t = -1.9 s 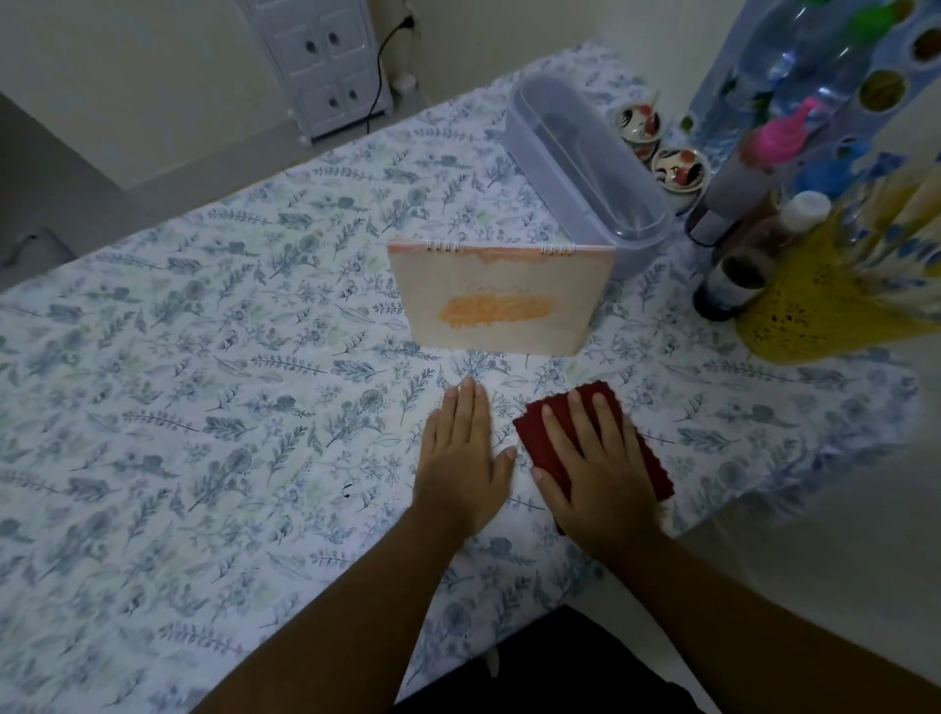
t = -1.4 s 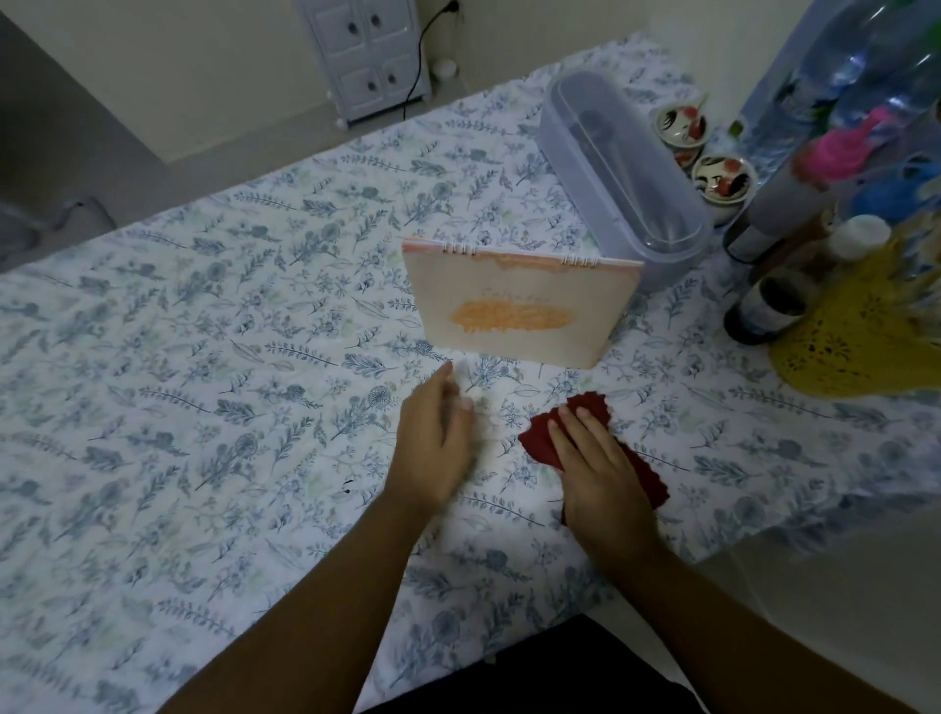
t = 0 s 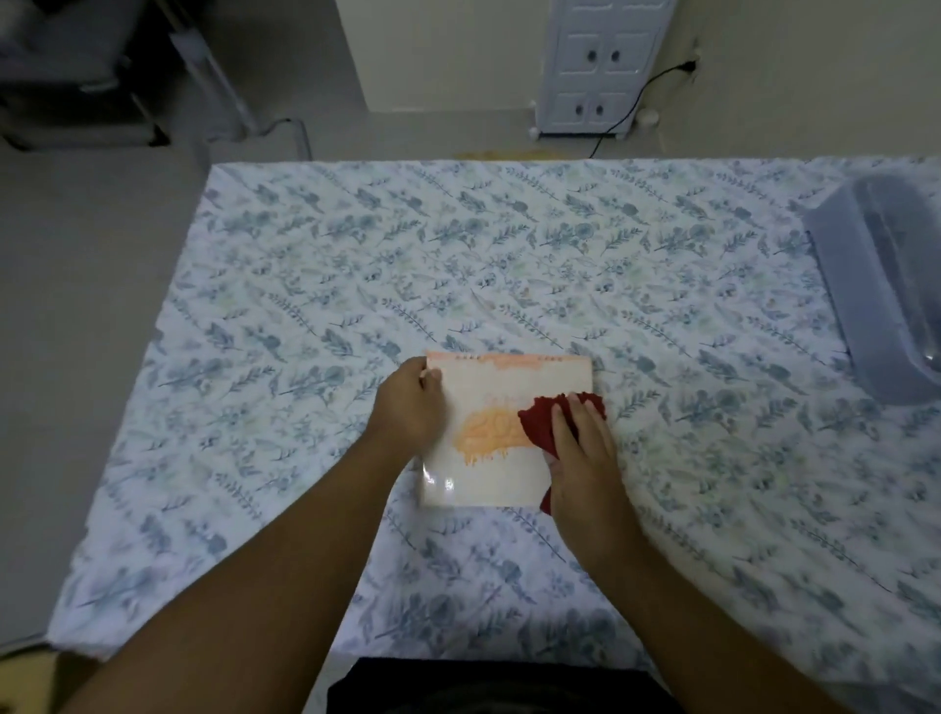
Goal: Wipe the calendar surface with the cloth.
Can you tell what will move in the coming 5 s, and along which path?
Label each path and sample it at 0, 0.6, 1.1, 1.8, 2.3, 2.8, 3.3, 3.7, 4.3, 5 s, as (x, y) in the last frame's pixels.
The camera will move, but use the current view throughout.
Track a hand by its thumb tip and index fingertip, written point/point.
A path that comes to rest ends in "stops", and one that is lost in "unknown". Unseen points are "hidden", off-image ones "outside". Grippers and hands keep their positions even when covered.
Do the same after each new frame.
dark red cloth: (568, 445) (571, 465) (567, 453) (555, 446) (545, 435) (536, 430) (526, 415) (519, 427) (500, 415) (488, 484)
left hand: (434, 374)/(434, 364) (444, 413)/(441, 369) (441, 413)/(440, 365) (441, 412)/(440, 366) (441, 412)/(440, 366) (441, 411)/(440, 366) (441, 410)/(440, 365) (439, 408)/(441, 364) (425, 400)/(429, 361) (421, 401)/(426, 360)
right hand: (551, 453)/(564, 411) (518, 471)/(545, 420) (504, 452)/(548, 405) (510, 431)/(538, 389) (500, 426)/(519, 382) (490, 420)/(511, 379) (490, 407)/(503, 366) (480, 424)/(495, 382) (464, 412)/(477, 370) (450, 481)/(460, 432)

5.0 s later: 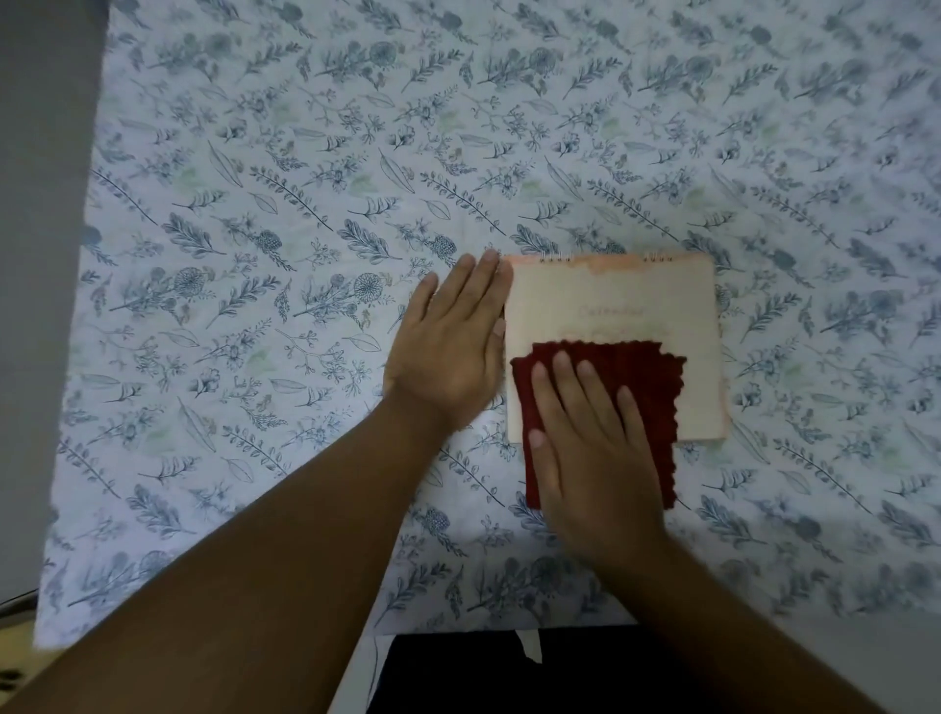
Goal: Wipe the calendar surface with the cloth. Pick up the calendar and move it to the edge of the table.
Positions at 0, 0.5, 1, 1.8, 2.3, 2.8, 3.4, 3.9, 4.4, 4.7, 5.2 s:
dark red cloth: (598, 424) (592, 393) (588, 347) (614, 406) (626, 374) (648, 354) (665, 340) (696, 375) (701, 337) (739, 415) outside
left hand: (493, 318)/(492, 261) (493, 317)/(495, 260) (493, 319)/(495, 262) (501, 318)/(493, 262) (509, 318)/(495, 261) (510, 317)/(494, 259) (511, 317)/(495, 258) (510, 318)/(497, 260) (512, 318)/(496, 259) (515, 317)/(501, 258) (803, 459)/(792, 383)
right hand: (542, 421)/(549, 358) (535, 392)/(545, 330) (529, 344)/(537, 286) (551, 390)/(558, 329) (562, 368)/(568, 310) (580, 346)/(591, 287) (605, 360)/(620, 299) (630, 371)/(653, 312) (622, 335)/(653, 275) (686, 416)/(688, 361) (899, 457)/(906, 411)

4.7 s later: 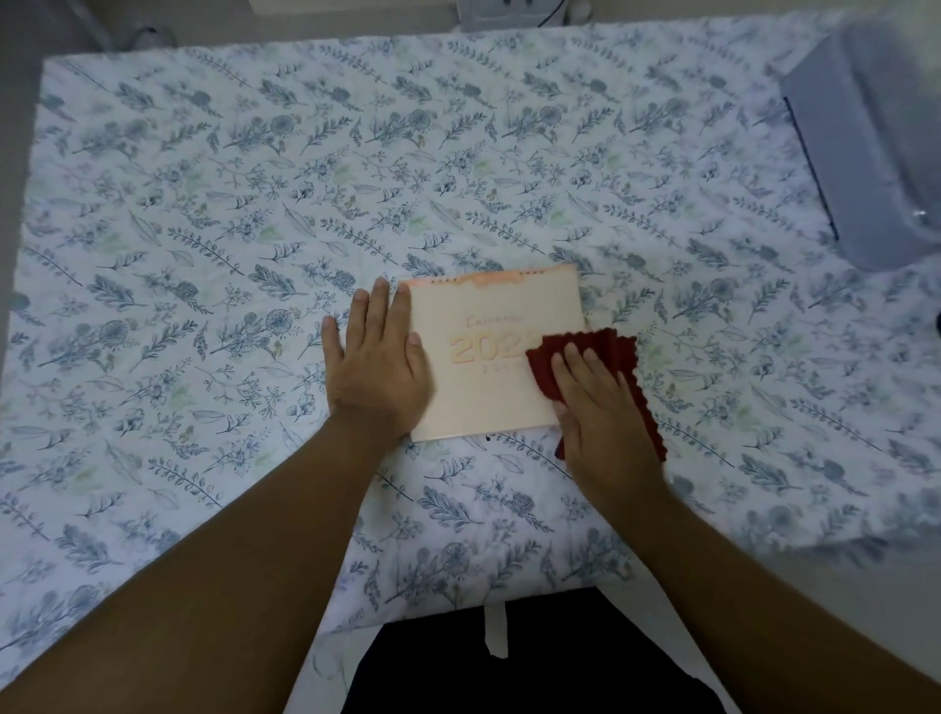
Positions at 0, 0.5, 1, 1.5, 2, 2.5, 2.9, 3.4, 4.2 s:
cream and orange desk calendar: (496, 353) (496, 354) (496, 354) (500, 352) (498, 356) (503, 341) (507, 250) (489, 132) (463, 16)
dark red cloth: (598, 393) (764, 412) (793, 443) (785, 418) (785, 418) (785, 418) (785, 418) hidden hidden
left hand: (409, 333)/(394, 285) (657, 424)/(644, 362) (692, 448)/(687, 384) (536, 384)/(490, 328) (433, 332)/(399, 332) (420, 304)/(406, 287) (375, 175)/(377, 165) (357, 18)/(379, 24) outside
right hand: (564, 402)/(563, 355) (733, 412)/(742, 375) (710, 446)/(749, 398) (609, 379)/(627, 327) (565, 347)/(574, 330) (579, 286)/(588, 285) (632, 163)/(607, 169) (616, 25)/(598, 55) outside

